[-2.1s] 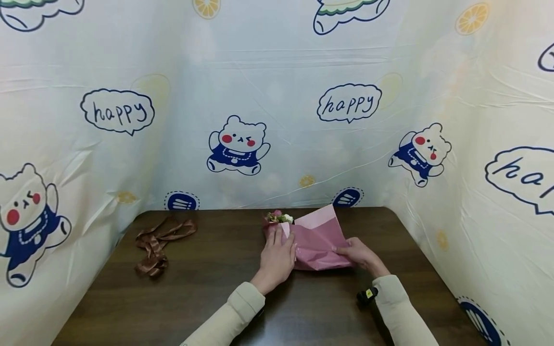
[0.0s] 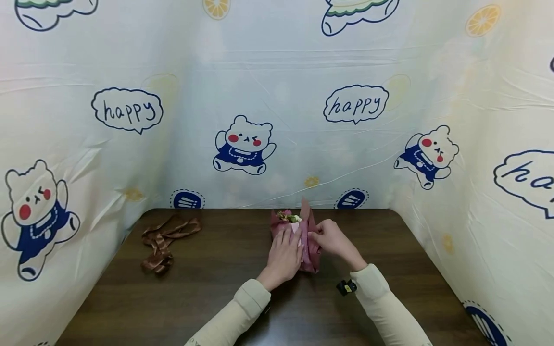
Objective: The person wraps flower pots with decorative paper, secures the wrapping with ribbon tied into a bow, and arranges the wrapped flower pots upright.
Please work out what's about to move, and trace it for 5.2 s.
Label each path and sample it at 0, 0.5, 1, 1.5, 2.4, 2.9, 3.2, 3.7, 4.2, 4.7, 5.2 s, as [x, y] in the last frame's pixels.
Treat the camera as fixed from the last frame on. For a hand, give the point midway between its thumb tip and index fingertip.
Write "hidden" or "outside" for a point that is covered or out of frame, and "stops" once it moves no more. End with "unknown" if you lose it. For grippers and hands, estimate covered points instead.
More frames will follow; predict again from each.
left hand: [294, 237] [289, 239] [284, 239] [282, 238] [286, 237] [281, 239] [281, 239] [275, 240] [278, 240] [275, 242] [274, 247]
right hand: [303, 240] [298, 238] [295, 238] [292, 236] [284, 231] [286, 237] [285, 237] [285, 238] [280, 238] [277, 239] [285, 250]

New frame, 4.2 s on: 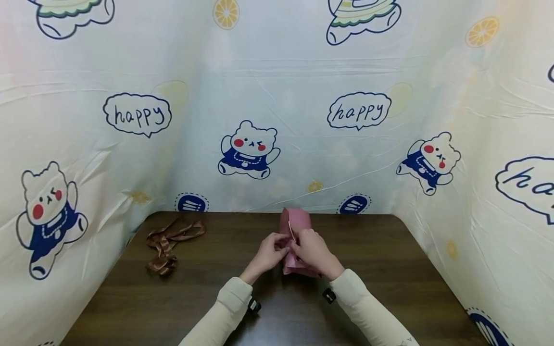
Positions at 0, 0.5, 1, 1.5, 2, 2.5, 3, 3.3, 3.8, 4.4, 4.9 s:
left hand: [281, 243] [279, 245] [278, 250] [275, 253] [274, 256] [274, 256] [273, 255] [274, 255] [271, 256] [270, 253] [232, 240]
right hand: [284, 241] [280, 242] [289, 253] [283, 252] stops

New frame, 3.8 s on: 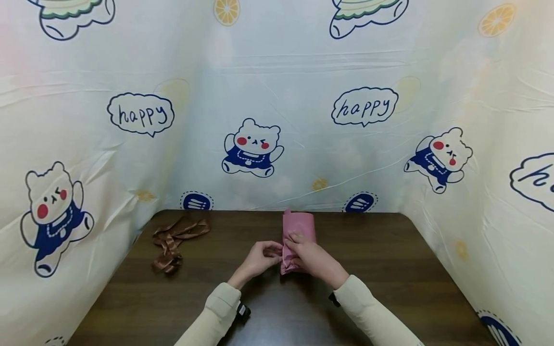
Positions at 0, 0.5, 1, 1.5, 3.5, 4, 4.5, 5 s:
brown satin ribbon: [174, 241] [174, 241] [174, 241] [185, 232] [206, 239] [203, 233] [206, 232] [209, 231]
left hand: [275, 255] [274, 253] [235, 239] [175, 230] [190, 233] [186, 220] unknown

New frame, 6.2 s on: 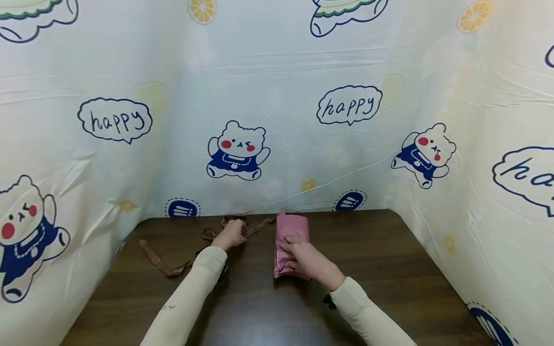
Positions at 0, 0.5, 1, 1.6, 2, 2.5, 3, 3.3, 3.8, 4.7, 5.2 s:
brown satin ribbon: [212, 235] [220, 234] [224, 233] [227, 232] [228, 233] [228, 233] [228, 233] [228, 233] [228, 233] [230, 232] hidden
left hand: [240, 236] [252, 227] [256, 226] [262, 225] [272, 231] [275, 241] [280, 246] [286, 247] [288, 252] [289, 253] unknown
right hand: [273, 254] [273, 254] [272, 254] [273, 254] [273, 253] [278, 250] [279, 253] [282, 253] [301, 236] [312, 228] unknown

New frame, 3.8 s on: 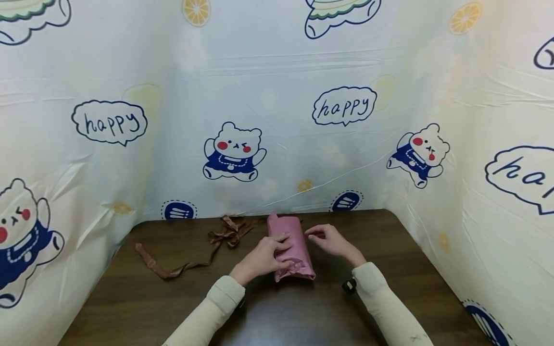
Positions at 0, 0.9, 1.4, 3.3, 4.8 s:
brown satin ribbon: [224, 235] [227, 234] hidden [253, 226] [249, 226]
right hand: [298, 237] [309, 229] unknown

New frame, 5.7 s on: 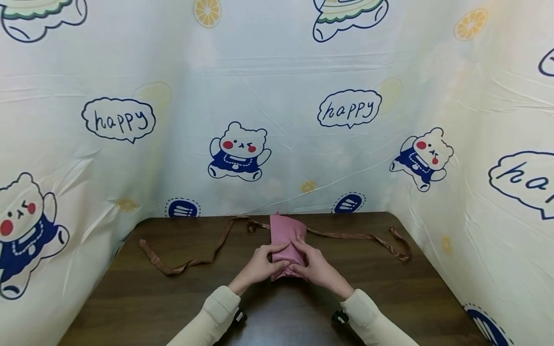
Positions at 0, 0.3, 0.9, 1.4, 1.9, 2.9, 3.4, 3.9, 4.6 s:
flower bouquet in pink wrapping paper: [288, 246] [287, 244] [284, 216] [281, 224] [279, 238] [281, 256] [282, 238] stops
left hand: [281, 253] [279, 250] [276, 224] [274, 228] [271, 243] [274, 263] [275, 245] [271, 240] [263, 235]
right hand: [283, 253] [281, 250] [279, 224] [277, 227] [273, 242] [276, 264] [277, 246] [275, 246] [272, 251]

